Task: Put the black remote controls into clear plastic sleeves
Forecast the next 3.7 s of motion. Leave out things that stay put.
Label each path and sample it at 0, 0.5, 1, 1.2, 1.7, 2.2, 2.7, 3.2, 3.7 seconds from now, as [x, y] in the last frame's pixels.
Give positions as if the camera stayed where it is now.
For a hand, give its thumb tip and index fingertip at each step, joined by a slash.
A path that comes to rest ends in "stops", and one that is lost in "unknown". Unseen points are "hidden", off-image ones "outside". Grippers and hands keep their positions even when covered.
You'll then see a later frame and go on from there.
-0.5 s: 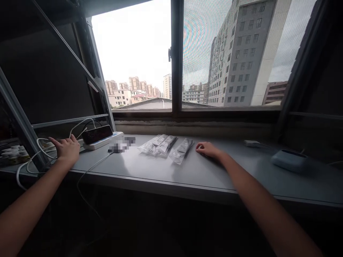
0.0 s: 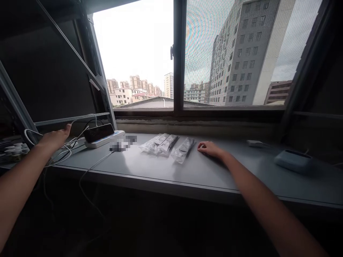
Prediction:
black remote in clear plastic sleeve: [183, 149] [183, 149] [183, 149] [183, 149] [183, 149] [183, 149] [183, 149] [186, 149] [192, 135]
right hand: [199, 150]/[199, 151] [199, 149]/[198, 151] [199, 150]/[198, 151] [199, 150]/[198, 151] [199, 150]/[198, 151] [198, 149]/[198, 150] [196, 147]/[198, 149] [193, 146]/[193, 148] [203, 131]/[202, 129]

